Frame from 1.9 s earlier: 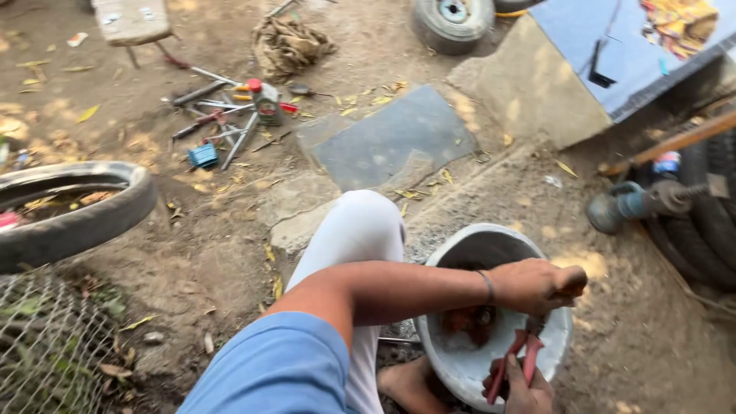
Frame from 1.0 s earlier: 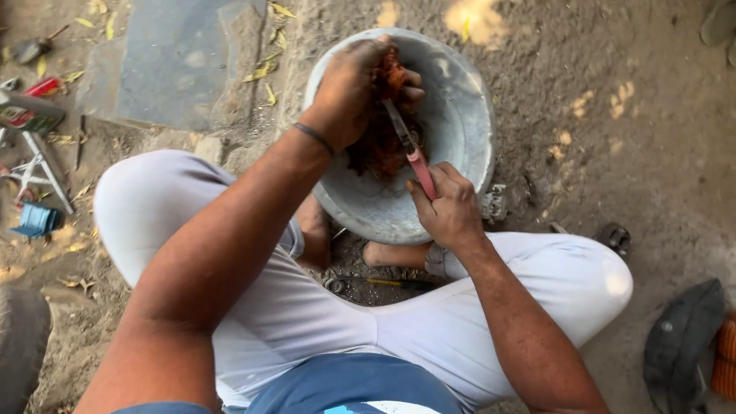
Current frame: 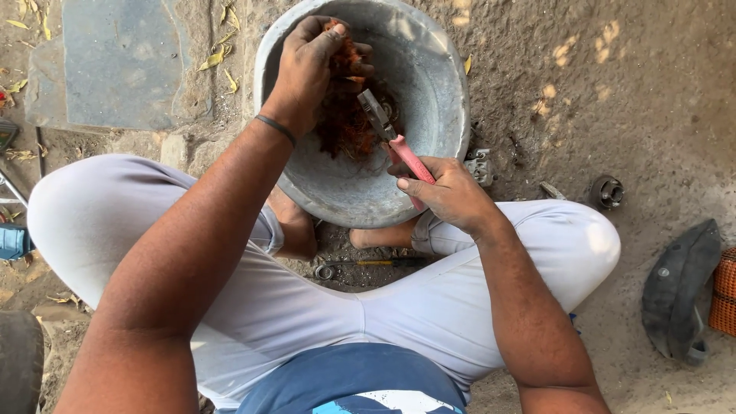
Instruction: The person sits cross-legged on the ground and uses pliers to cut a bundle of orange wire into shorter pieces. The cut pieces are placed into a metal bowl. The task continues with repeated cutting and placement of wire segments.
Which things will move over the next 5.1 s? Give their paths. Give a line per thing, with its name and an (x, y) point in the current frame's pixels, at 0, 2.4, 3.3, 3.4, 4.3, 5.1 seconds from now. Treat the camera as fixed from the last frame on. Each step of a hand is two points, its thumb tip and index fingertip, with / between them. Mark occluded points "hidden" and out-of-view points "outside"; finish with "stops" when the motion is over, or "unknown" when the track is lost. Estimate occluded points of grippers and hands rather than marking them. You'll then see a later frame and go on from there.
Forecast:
pliers with red handles: (392, 138) (399, 159) (394, 135) (395, 134) (381, 136) (392, 131)
bundle of orange copper wire: (343, 55) (323, 48) (371, 77) (370, 78) (355, 70) (381, 52)
left hand: (338, 26)/(348, 27) (316, 11)/(318, 22) (375, 60)/(366, 61) (376, 58)/(368, 60) (366, 45)/(356, 53) (360, 34)/(381, 29)
right hand: (399, 182)/(396, 177) (411, 197)/(418, 190) (401, 170)/(395, 166) (403, 169)/(397, 172) (387, 176)/(399, 163) (415, 176)/(391, 163)

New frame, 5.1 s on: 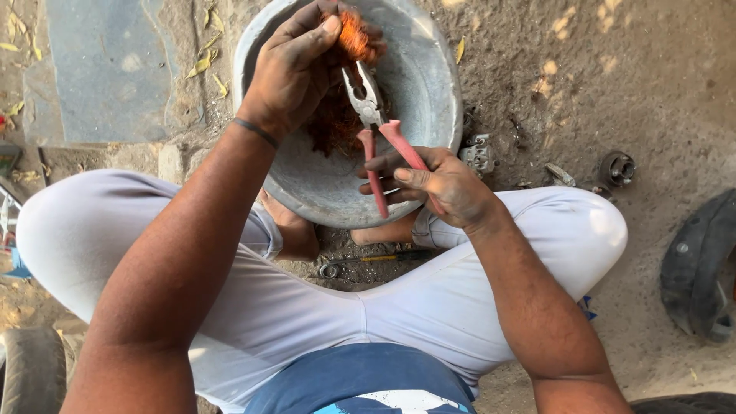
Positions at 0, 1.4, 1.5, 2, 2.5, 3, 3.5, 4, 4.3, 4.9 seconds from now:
pliers with red handles: (374, 124) (376, 120) (372, 122) (377, 123) (389, 120) (379, 124) (379, 126) (398, 118) (401, 111) (399, 105)
bundle of orange copper wire: (352, 40) (346, 44) (348, 44) (351, 45) (341, 45) (358, 55) (365, 57) (348, 52) (361, 62) (356, 53)
left hand: (327, 22)/(350, 15) (327, 32)/(350, 21) (330, 32)/(351, 22) (347, 29)/(360, 24) (326, 25)/(345, 8) (340, 27)/(370, 39) (352, 31)/(376, 35) (332, 41)/(363, 24) (354, 69)/(387, 31) (367, 63)/(361, 39)
right hand: (401, 171)/(377, 159) (401, 168)/(370, 165) (402, 171)/(367, 170) (382, 172)/(392, 178) (396, 174)/(384, 159) (409, 181)/(377, 172) (384, 174)/(391, 155) (396, 169)/(399, 141) (399, 161)/(406, 121) (396, 150)/(407, 147)

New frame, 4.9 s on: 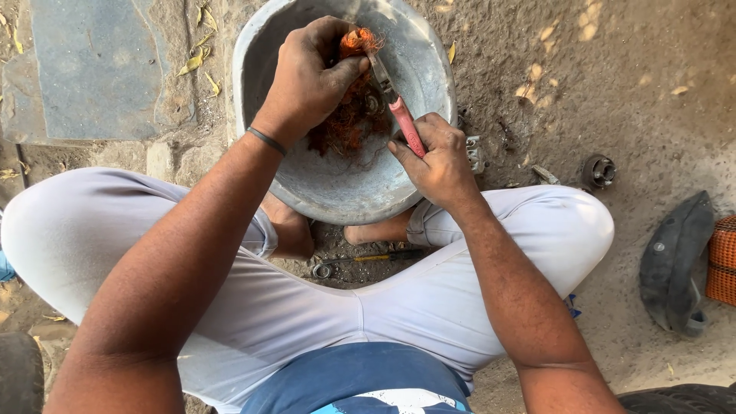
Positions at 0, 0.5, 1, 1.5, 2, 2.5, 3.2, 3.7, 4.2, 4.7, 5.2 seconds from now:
pliers with red handles: (396, 103) (376, 116) (401, 109) (406, 107) (403, 106) (447, 84) (407, 114) (394, 116) (400, 111) (393, 113) (403, 102)
bundle of orange copper wire: (355, 51) (338, 60) (346, 55) (353, 51) (348, 54) (358, 62) (352, 56) (353, 53) (339, 69) (336, 64) (330, 34)
left hand: (366, 60)/(361, 37) (323, 60)/(322, 47) (352, 49)/(358, 43) (379, 67)/(371, 23) (357, 39)/(358, 38) (358, 36)/(378, 20) (365, 51)/(366, 28) (355, 39)/(354, 34) (336, 33)/(344, 27) (343, 43)/(350, 51) (345, 29)/(337, 14)
right hand: (392, 148)/(404, 145) (377, 164)/(395, 170) (399, 154)/(399, 139) (402, 154)/(404, 140) (404, 153)/(413, 139) (434, 130)/(446, 142) (409, 156)/(410, 158) (393, 163)/(407, 168) (400, 159)/(410, 158) (395, 168)/(410, 154) (401, 150)/(394, 126)

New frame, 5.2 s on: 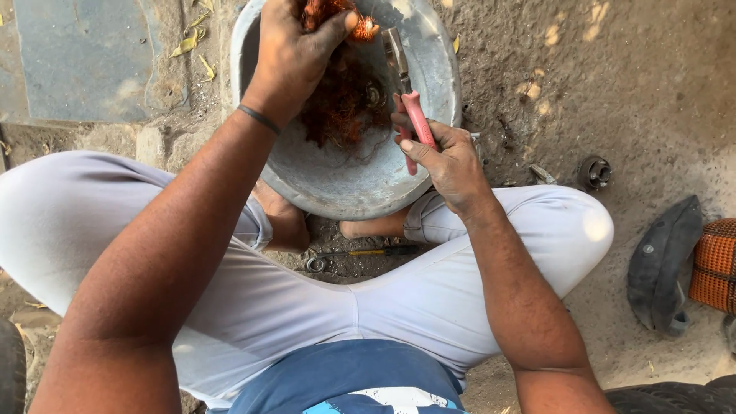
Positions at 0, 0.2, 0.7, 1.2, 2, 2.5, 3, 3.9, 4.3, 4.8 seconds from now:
pliers with red handles: (407, 94) (407, 94) (402, 104) (436, 103) (440, 103) (435, 106) (433, 110) (425, 120) (421, 101) (427, 96)
bundle of orange copper wire: (336, 21) (346, 24) (345, 50) (313, 28) (368, 43) (371, 61) (358, 61) (364, 89) (377, 68) (378, 64)
left hand: (352, 15)/outside (367, 26)/outside (334, 12)/(334, 12) (318, 27)/(304, 10) (371, 63)/(357, 20) (355, 34)/(365, 32) (340, 22)/(336, 19) (359, 90)/(346, 70) (374, 74)/(363, 71) (353, 77)/(356, 43)
right hand: (403, 144)/(397, 119) (402, 143)/(394, 124) (399, 153)/(408, 158) (435, 153)/(447, 146) (436, 151)/(446, 153) (433, 153)/(442, 152) (432, 158)/(443, 157) (428, 165)/(436, 150) (420, 149)/(428, 147) (419, 140)/(427, 140)

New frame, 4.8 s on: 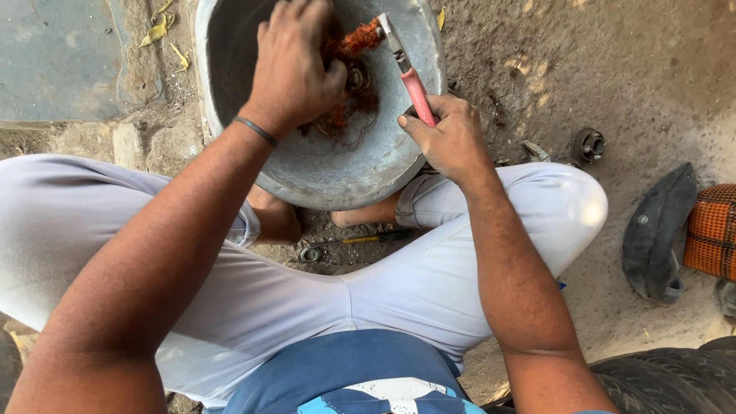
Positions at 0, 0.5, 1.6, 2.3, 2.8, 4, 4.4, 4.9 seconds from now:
pliers with red handles: (408, 74) (390, 81) (374, 93) (356, 99) (328, 103) (325, 122) (379, 94) (365, 107)
bundle of orange copper wire: (354, 41) (327, 28) (341, 17) (318, 15) (323, 4) (308, 21) (320, 50) (328, 51)
left hand: (329, 57)/(328, 19) (344, 39)/(345, 7) outside/(363, 4) (352, 6)/(342, 10) outside (333, 21)/(310, 15) (338, 45)/(341, 27) (315, 24)/(354, 32)
right hand: (403, 121)/(412, 121) (391, 131)/(400, 134) (387, 131)/(369, 135) (376, 128)/(366, 148) (359, 133)/(361, 174) (341, 158)/(324, 162) (381, 138)/(374, 118) (361, 155)/(365, 151)

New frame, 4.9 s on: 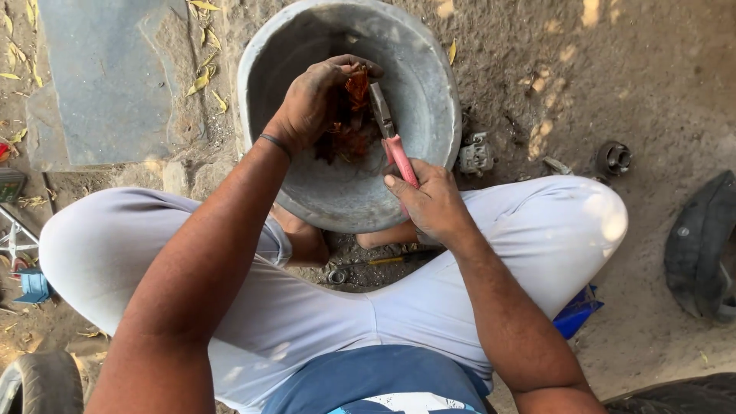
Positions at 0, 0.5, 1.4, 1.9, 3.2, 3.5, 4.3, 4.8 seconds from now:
pliers with red handles: (390, 136) (393, 148) (373, 135) (392, 129) (390, 128) (388, 134) (392, 122) (395, 123)
bundle of orange copper wire: (355, 90) (364, 105) (348, 76) (361, 68) (355, 68) (351, 63) (352, 60) (360, 64)
left hand: (344, 69)/(377, 72) (378, 84)/(381, 95) (344, 35)/(370, 71) (359, 75)/(377, 49) (386, 61)/(364, 55) (364, 35)/(353, 67) (348, 25)/(359, 44) (367, 46)/(362, 72)
right hand: (388, 180)/(391, 176) (389, 189)/(397, 199) (376, 183)/(378, 194) (387, 169)/(389, 173) (385, 169)/(393, 170) (403, 175)/(395, 192) (396, 168)/(386, 165) (391, 167)/(403, 135)

